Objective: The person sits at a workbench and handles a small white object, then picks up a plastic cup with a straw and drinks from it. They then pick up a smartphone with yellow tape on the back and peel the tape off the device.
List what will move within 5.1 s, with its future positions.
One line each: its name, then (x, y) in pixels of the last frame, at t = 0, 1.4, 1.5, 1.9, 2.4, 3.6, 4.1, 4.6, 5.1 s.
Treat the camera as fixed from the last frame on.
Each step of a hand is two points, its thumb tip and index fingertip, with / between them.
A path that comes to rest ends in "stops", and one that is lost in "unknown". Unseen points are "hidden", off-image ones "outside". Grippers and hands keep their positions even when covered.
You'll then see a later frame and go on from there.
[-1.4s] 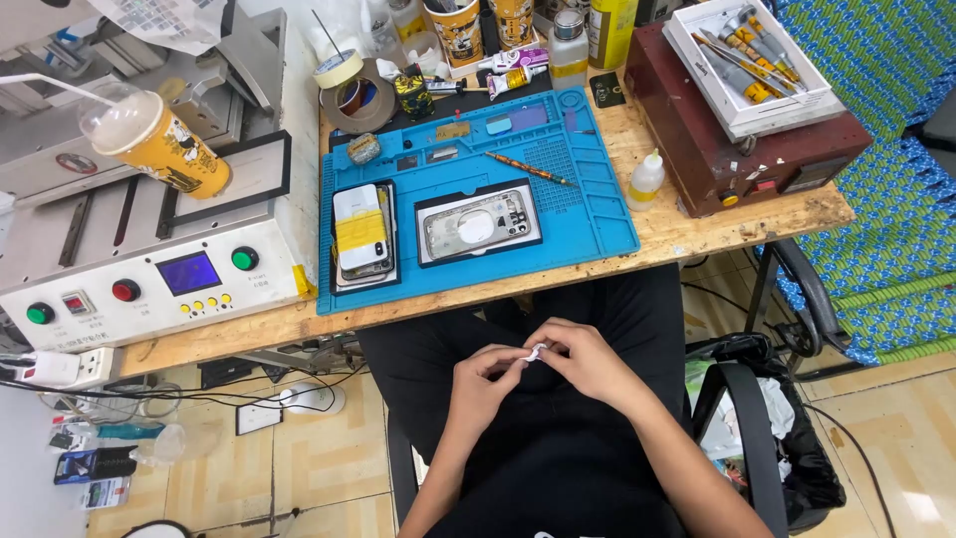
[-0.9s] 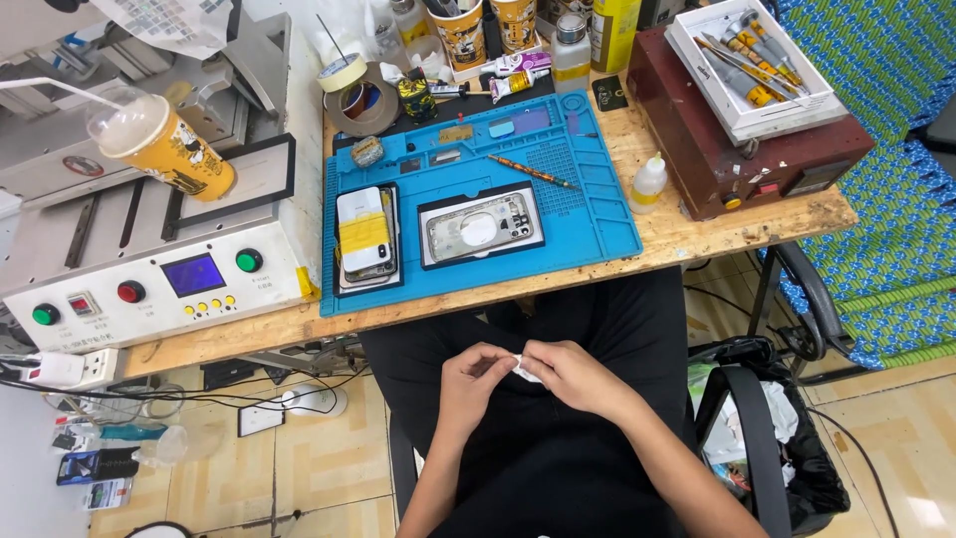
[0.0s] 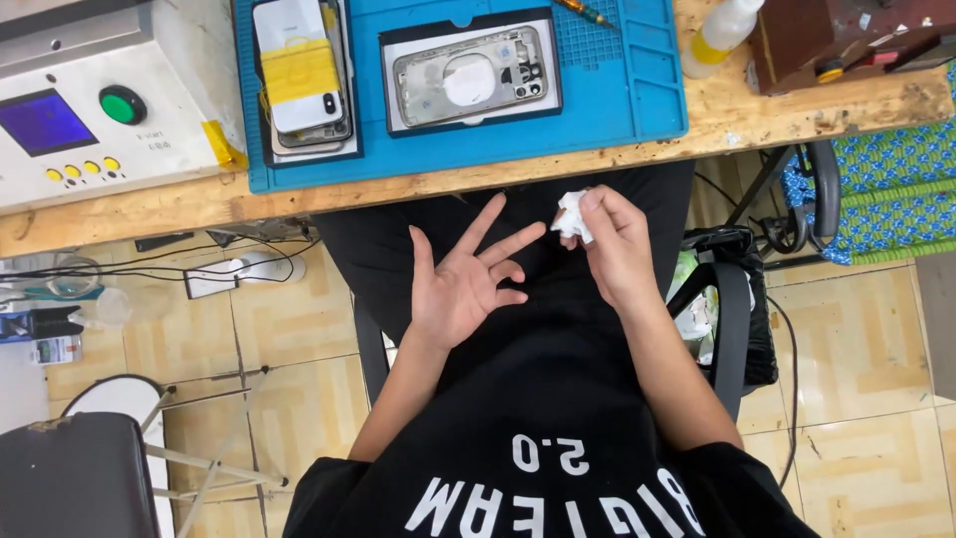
small crumpled white tissue: (571, 218) (531, 252) (516, 248) (560, 216) (535, 231) (537, 257) (519, 271) (527, 268) (530, 259)
left hand: (411, 229)/(505, 200) (535, 303)/(522, 231) (544, 296)/(540, 232) (512, 262)/(513, 224) (515, 258)/(506, 220) (504, 263)/(505, 277) (523, 268)/(520, 244) (514, 265)/(518, 271) (518, 262)/(525, 254)
right hand: (586, 196)/(577, 224) (541, 237)/(523, 247) (535, 240)/(513, 247) (576, 214)/(567, 212) (554, 220)/(540, 215) (542, 252)/(533, 255) (530, 270)/(512, 261) (533, 264)/(530, 269) (532, 254)/(533, 261)

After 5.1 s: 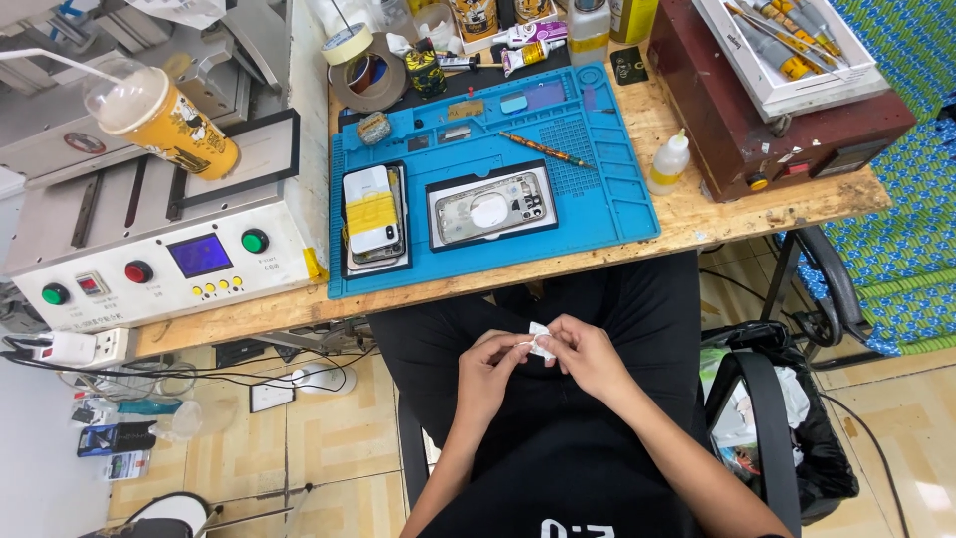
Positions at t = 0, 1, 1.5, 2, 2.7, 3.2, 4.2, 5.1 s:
left hand: (528, 343)/(534, 337) (535, 356)/(522, 336) (536, 362)/(524, 362) (536, 358)/(542, 353) (540, 358)/(527, 360) (529, 343)/(533, 342) (529, 341)/(539, 334) (544, 350)/(533, 335)

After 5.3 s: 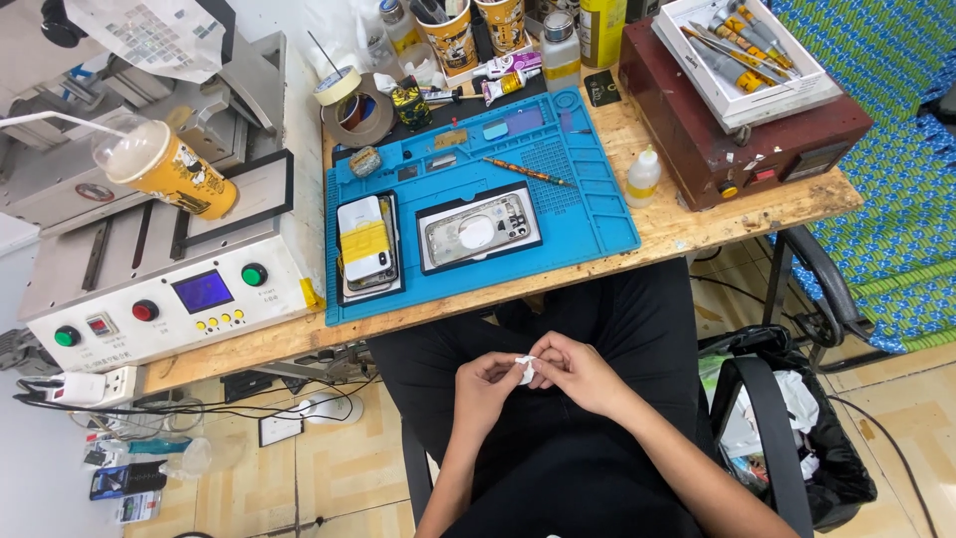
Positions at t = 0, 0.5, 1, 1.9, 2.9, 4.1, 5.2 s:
left hand: (529, 363)/(526, 354) (534, 368)/(530, 363) (533, 360)/(532, 358) (534, 366)/(542, 358) (526, 352)/(527, 365) (528, 353)/(526, 376) (540, 361)/(525, 355)
right hand: (535, 366)/(529, 362) (539, 358)/(537, 364) (542, 361)/(530, 349) (542, 347)/(544, 362) (536, 364)/(528, 357) (537, 362)/(529, 355) (540, 356)/(534, 350)

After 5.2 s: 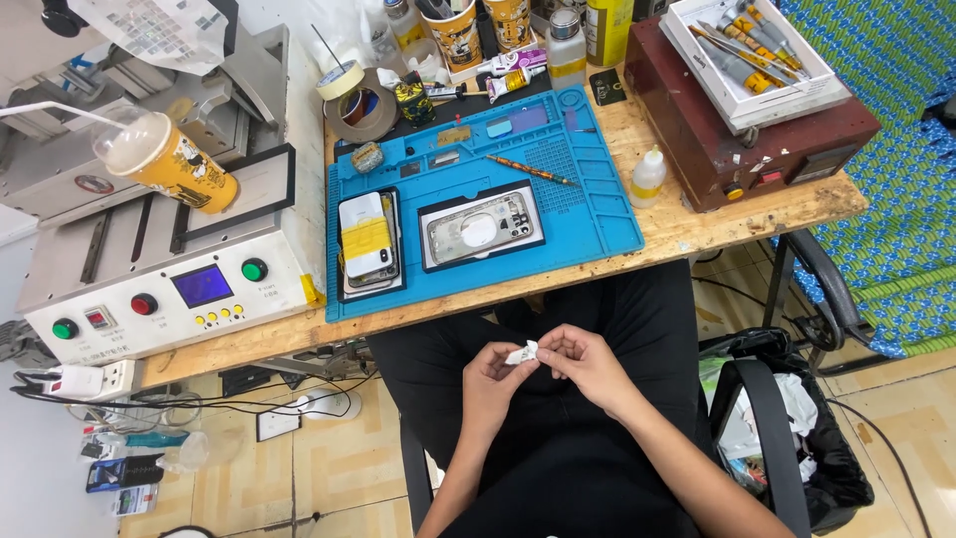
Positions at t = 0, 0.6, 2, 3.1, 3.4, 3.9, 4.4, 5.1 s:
left hand: (541, 359)/(526, 353) (526, 358)/(520, 359) (530, 361)/(521, 361) (519, 347)/(532, 363) (505, 343)/(517, 357) (538, 360)/(533, 346) stops
right hand: (540, 355)/(535, 348) (532, 361)/(531, 356) (538, 359)/(532, 355) (542, 363)/(537, 371) (539, 358)/(532, 352) stops

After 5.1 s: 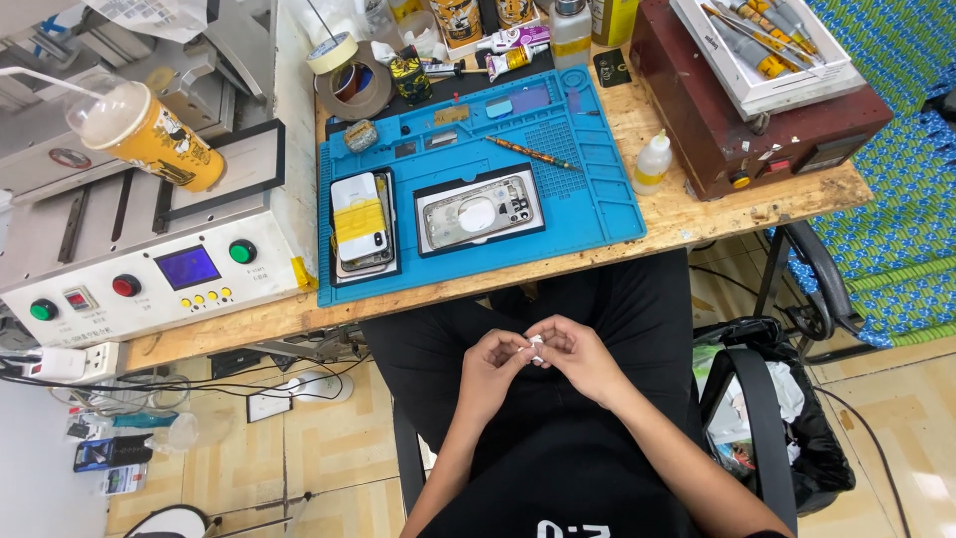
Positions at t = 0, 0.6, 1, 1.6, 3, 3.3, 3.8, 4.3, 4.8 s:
left hand: (536, 348)/(531, 345) (526, 342)/(524, 330) (529, 345)/(531, 335) (530, 346)/(517, 341) (537, 351)/(523, 317) (537, 351)/(527, 344) (527, 339)/(530, 346) (537, 348)/(532, 343) (530, 342)/(530, 334)
right hand: (534, 348)/(527, 337) (531, 348)/(526, 334) (536, 343)/(537, 359) (538, 338)/(533, 339) (550, 326)/(547, 329) (541, 337)/(538, 340) (537, 338)/(536, 340) (541, 336)/(538, 338) (536, 345)/(531, 340)

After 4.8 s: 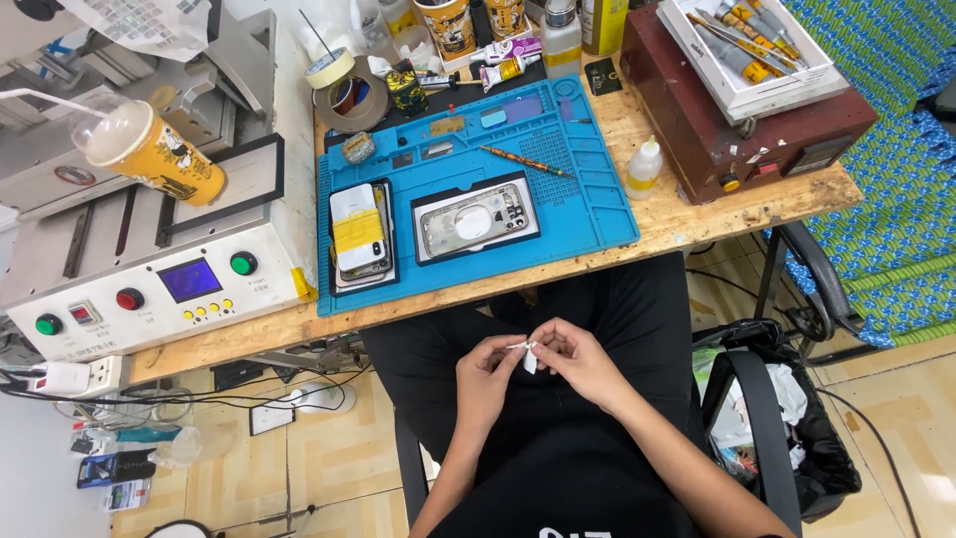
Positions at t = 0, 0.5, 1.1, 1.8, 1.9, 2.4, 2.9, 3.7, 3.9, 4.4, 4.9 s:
left hand: (527, 346)/(527, 337) (518, 340)/(524, 345) (536, 351)/(528, 332) (578, 333)/(575, 356) (581, 340)/(589, 339) (600, 366)/(613, 345) (642, 431)/(633, 416) (616, 382)/(600, 373) (626, 405)/(609, 393) (616, 367)/(599, 369) (621, 416)/(604, 420)

